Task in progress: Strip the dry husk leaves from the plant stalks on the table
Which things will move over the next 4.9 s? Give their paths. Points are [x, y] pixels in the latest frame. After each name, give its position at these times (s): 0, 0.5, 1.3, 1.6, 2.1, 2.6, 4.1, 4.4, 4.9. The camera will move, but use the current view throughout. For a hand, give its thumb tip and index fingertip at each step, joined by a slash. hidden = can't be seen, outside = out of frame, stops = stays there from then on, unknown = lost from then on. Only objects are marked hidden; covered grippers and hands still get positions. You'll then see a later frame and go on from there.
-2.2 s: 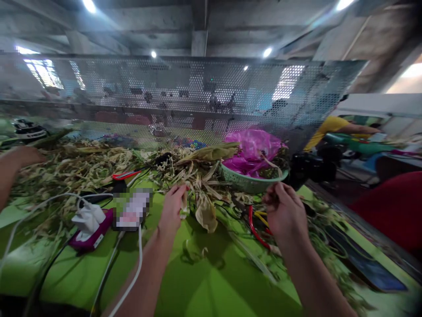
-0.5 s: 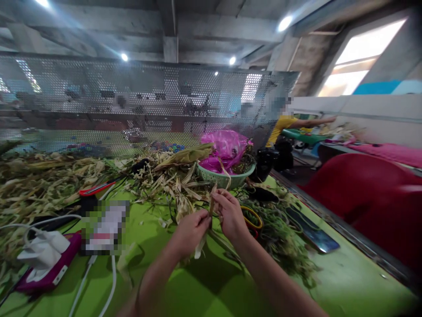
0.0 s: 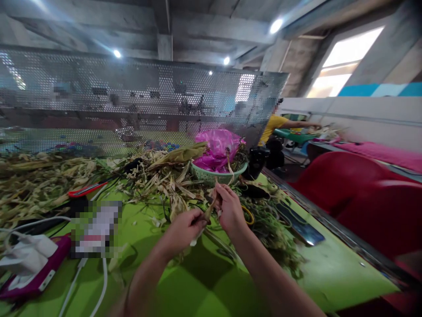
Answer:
dry stalk with husk strips: [208, 212] [203, 208] [194, 202] [190, 199] [184, 200] [175, 198] [167, 196] [177, 195] [164, 190]
left hand: [206, 222]/[204, 228] [197, 221]/[198, 224] [199, 206]/[194, 210] [194, 203]/[189, 207] [187, 199]/[184, 203] [179, 196]/[177, 197] [160, 188]/[165, 189] [176, 197]/[183, 187] [141, 185]/[151, 186]
right hand: [216, 184]/[219, 191] [224, 180]/[227, 186] [205, 188]/[201, 190] [197, 196]/[200, 198] [188, 204]/[191, 207] [213, 185]/[216, 187] [204, 186]/[210, 168] [177, 194]/[179, 198] [192, 190]/[190, 182]

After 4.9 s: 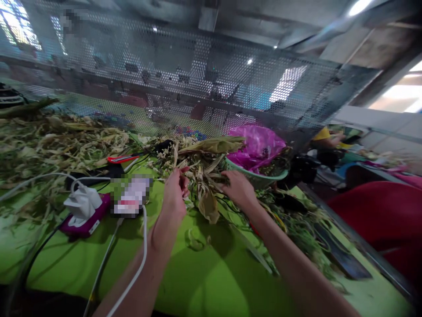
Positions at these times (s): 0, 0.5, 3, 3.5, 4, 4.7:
dry stalk with husk strips: [198, 177] [203, 178] [214, 182] [197, 174] [207, 180] [221, 189]
broad pale husk leaf: [208, 206] [209, 206] [211, 205] [229, 201] [235, 203] [235, 203]
left hand: [181, 167]/[189, 170] [189, 171]/[193, 174] [212, 188]/[211, 187] [187, 172]/[181, 177] unknown
right hand: [223, 184]/[222, 176] [230, 181]/[227, 175] [215, 187]/[213, 186] [243, 173]/[243, 177] [265, 171]/[265, 173] [222, 185]/[220, 189]

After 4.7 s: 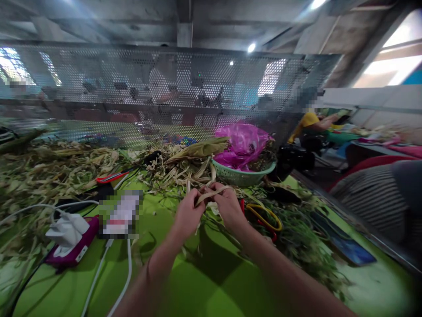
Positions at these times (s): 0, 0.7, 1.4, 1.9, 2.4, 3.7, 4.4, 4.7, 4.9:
dry stalk with husk strips: [206, 194] [202, 191] [208, 201] [209, 200] [184, 194] [179, 187] [191, 187] [199, 192] [195, 188]
left hand: [205, 201]/[202, 205] [195, 190]/[198, 194] [220, 209]/[221, 219] [218, 203]/[223, 221] [176, 178]/[184, 186] [173, 182]/[174, 185] [168, 182]/[169, 177] [183, 201]/[189, 202] [195, 197]/[192, 200]
right hand: [205, 189]/[204, 194] [220, 178]/[221, 179] [211, 185]/[211, 182] [217, 182]/[218, 177] [188, 206]/[191, 211] [197, 209]/[198, 212] [228, 184]/[223, 187] [231, 178]/[227, 181] [238, 170]/[240, 164]

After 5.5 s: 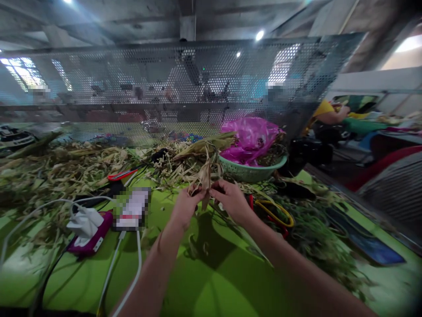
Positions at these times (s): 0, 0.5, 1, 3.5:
right hand: [209, 191]/[209, 193] [212, 193]/[211, 194] [210, 189]/[210, 191] [256, 163]/[258, 168]

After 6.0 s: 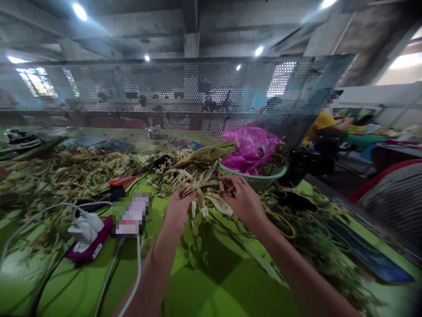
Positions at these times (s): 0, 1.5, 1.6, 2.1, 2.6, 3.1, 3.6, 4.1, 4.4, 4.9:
dry stalk with husk strips: [200, 186] [211, 199] [209, 192] [187, 185] [197, 186] [205, 192] [198, 200] [202, 190] [196, 197] [196, 199]
left hand: [199, 191]/[196, 190] [210, 203]/[211, 201] [212, 197]/[211, 200] [170, 179]/[165, 181] [197, 189]/[194, 187] [207, 196]/[205, 193] [199, 188]/[208, 188] [211, 197]/[215, 192] [200, 188]/[208, 191] [198, 187]/[209, 192]
right hand: [221, 192]/[220, 181] [216, 201]/[214, 202] [218, 195]/[216, 198] [259, 171]/[260, 172] [227, 186]/[228, 187] [207, 201]/[209, 199] [204, 201]/[205, 203] [201, 205]/[200, 199] [198, 206]/[199, 208] [196, 204]/[195, 210]

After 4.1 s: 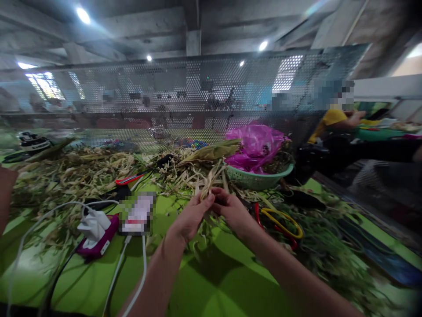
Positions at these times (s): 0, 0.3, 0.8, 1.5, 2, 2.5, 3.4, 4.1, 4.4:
dry stalk with husk strips: [206, 189] [200, 196] [200, 198] [189, 199] [196, 188] [229, 194] [218, 191] stops
left hand: [215, 196]/[219, 191] [204, 187]/[213, 191] [202, 187]/[214, 191] [172, 177]/[176, 185] [158, 175]/[162, 175] [230, 194]/[230, 205] [220, 193]/[217, 201] [218, 198]/[217, 207] [219, 199]/[219, 208]
right hand: [205, 204]/[204, 199] [202, 205]/[203, 208] [201, 203]/[199, 209] [201, 208]/[209, 220] [228, 191]/[232, 200] [231, 197]/[232, 192] [223, 192]/[225, 188] [222, 195]/[221, 191] [221, 193]/[223, 192]

